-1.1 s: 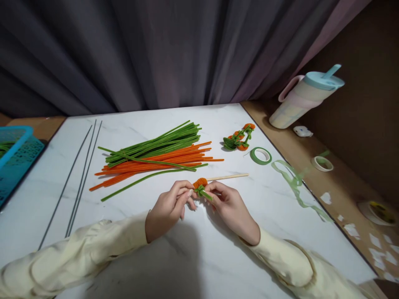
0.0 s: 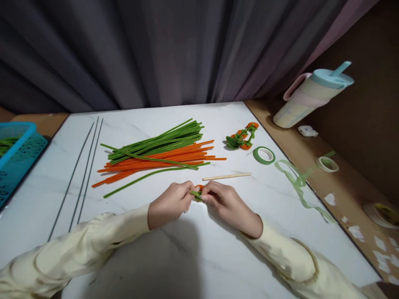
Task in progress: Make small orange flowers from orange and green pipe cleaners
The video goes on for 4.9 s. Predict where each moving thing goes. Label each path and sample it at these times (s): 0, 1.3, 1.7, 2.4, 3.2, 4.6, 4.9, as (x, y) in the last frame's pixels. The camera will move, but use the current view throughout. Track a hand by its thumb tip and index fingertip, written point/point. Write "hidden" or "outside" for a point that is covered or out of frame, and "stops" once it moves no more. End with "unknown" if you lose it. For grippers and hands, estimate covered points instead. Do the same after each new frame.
orange pipe cleaner flower with green stem: (198, 193) (196, 149) (195, 156) (193, 162) (194, 158) (190, 164) (190, 160)
thin wooden stick: (227, 176) (227, 176) (227, 176) (227, 176) hidden (211, 175) (228, 164)
left hand: (195, 192)/(192, 200) (200, 154)/(202, 137) (197, 158)/(204, 142) (187, 159)/(188, 172) (183, 173)/(193, 175) (189, 160)/(186, 169) (184, 158)/(185, 167)
right hand: (202, 193)/(204, 202) (212, 157)/(209, 170) (215, 163)/(211, 170) (216, 175)/(200, 177) (211, 164)/(203, 173) (224, 178)/(219, 182) (235, 168)/(221, 170)

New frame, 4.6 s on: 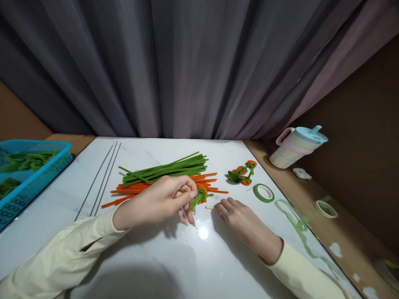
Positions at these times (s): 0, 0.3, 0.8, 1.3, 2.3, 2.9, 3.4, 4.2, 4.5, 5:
orange pipe cleaner flower with green stem: (200, 196) (200, 192) (201, 190) (201, 190) (200, 187) (200, 187) (200, 187) (201, 189) stops
thin wooden stick: (213, 208) (230, 198) (213, 202) (207, 198) (206, 193) (206, 193) (203, 192) (206, 194) (208, 199) (211, 206)
left hand: (199, 193)/(196, 200) (195, 190)/(195, 198) (194, 196)/(197, 201) (193, 202)/(199, 205) (194, 199)/(201, 198) (197, 200)/(202, 196) (194, 203)/(203, 201) (193, 205)/(202, 201) (191, 206)/(202, 205) (191, 209)/(203, 211)
right hand: (226, 212)/(221, 216) (236, 204)/(224, 204) (212, 205)/(203, 215) (209, 206)/(199, 192) (206, 200)/(199, 189) (210, 203)/(204, 191) (216, 214)/(203, 186) (218, 214)/(206, 187) (218, 215)/(203, 189) (225, 221)/(197, 188)

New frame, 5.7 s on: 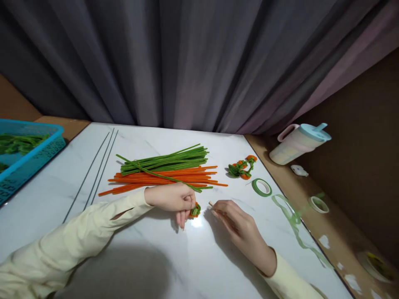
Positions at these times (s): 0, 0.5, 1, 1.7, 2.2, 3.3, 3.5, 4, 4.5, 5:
orange pipe cleaner flower with green stem: (195, 210) (200, 220) (201, 223) (202, 221) (201, 223) (200, 220) (201, 219) (199, 221) (199, 216) (201, 219)
left hand: (197, 209)/(192, 213) (199, 217)/(197, 223) (200, 218)/(197, 226) (198, 221)/(197, 226) (197, 218)/(197, 229) (200, 218)/(202, 220) (203, 213)/(202, 219) (204, 209)/(193, 218) (199, 205)/(197, 213) (205, 208)/(193, 218)
right hand: (218, 214)/(211, 212) (213, 225)/(203, 219) (211, 227)/(201, 224) (208, 220)/(204, 222) (205, 217)/(204, 225) (203, 222)/(204, 227) (204, 221)/(205, 226) (203, 223)/(206, 229) (198, 227)/(209, 226) (200, 229)/(210, 226)

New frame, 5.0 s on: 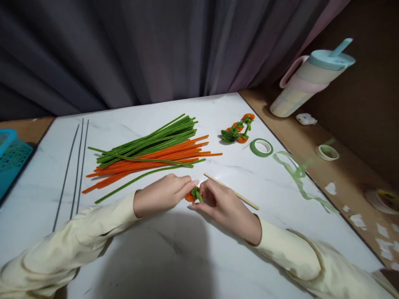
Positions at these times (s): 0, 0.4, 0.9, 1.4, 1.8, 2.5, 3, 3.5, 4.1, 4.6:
orange pipe cleaner flower with green stem: (193, 194) (194, 194) (191, 196) (192, 196) (194, 196) (195, 196) (195, 193) (194, 191) (193, 185) (192, 185)
left hand: (195, 183)/(186, 195) (192, 203)/(199, 192) (193, 197)/(193, 199) (196, 201)/(196, 199) (193, 197)/(198, 196) (192, 196)/(191, 200) (197, 200)/(198, 197) (194, 197)/(193, 191) (188, 184)/(190, 195) (191, 182)/(191, 189)
right hand: (194, 204)/(204, 199) (203, 193)/(205, 199) (201, 195)/(198, 200) (200, 194)/(199, 201) (203, 193)/(204, 199) (194, 196)/(202, 201) (197, 191)/(208, 201) (199, 193)/(200, 197) (202, 194)/(196, 192) (200, 197)/(193, 195)

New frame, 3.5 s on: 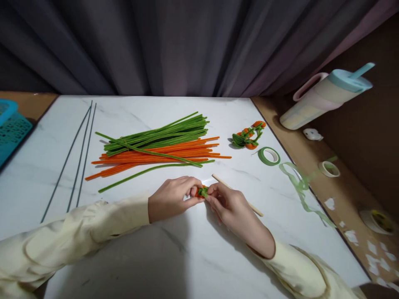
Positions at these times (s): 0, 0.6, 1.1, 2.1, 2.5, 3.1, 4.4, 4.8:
orange pipe cleaner flower with green stem: (203, 192) (205, 186) (203, 185) (203, 191) (203, 192) (202, 198) (203, 197) (205, 202)
left hand: (202, 197)/(201, 191) (200, 184)/(199, 196) (203, 183)/(201, 189) (198, 187)/(195, 199) (198, 191)/(199, 198) (199, 201)/(205, 200) (203, 185)/(194, 201) (201, 196)/(198, 208)
right hand: (208, 194)/(208, 199) (214, 196)/(208, 193) (211, 198)/(204, 195) (206, 193)/(205, 200) (216, 189)/(212, 195) (209, 194)/(207, 201) (210, 186)/(212, 199) (210, 188)/(211, 201)

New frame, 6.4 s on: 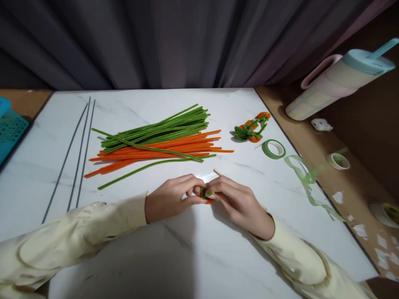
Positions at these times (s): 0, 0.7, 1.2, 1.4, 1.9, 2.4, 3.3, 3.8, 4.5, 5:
orange pipe cleaner flower with green stem: (206, 194) (207, 200) (207, 183) (207, 182) (201, 187) (202, 192) (205, 186) (206, 192) (204, 198) (203, 197)
left hand: (207, 198)/(206, 193) (207, 184)/(205, 185) (206, 180)/(205, 173) (206, 181)/(194, 177) (206, 179)/(195, 181) (206, 185)/(198, 185) (200, 188)/(200, 186) (206, 190)/(202, 200) (203, 197)/(198, 203) (198, 197)/(198, 202)
right hand: (214, 193)/(208, 199) (220, 198)/(211, 206) (215, 185)/(218, 189) (209, 186)/(213, 192) (211, 192)/(206, 189) (214, 189)/(206, 193) (210, 189)/(206, 193) (217, 196)/(212, 200) (216, 199)/(209, 201) (214, 198)/(208, 200)

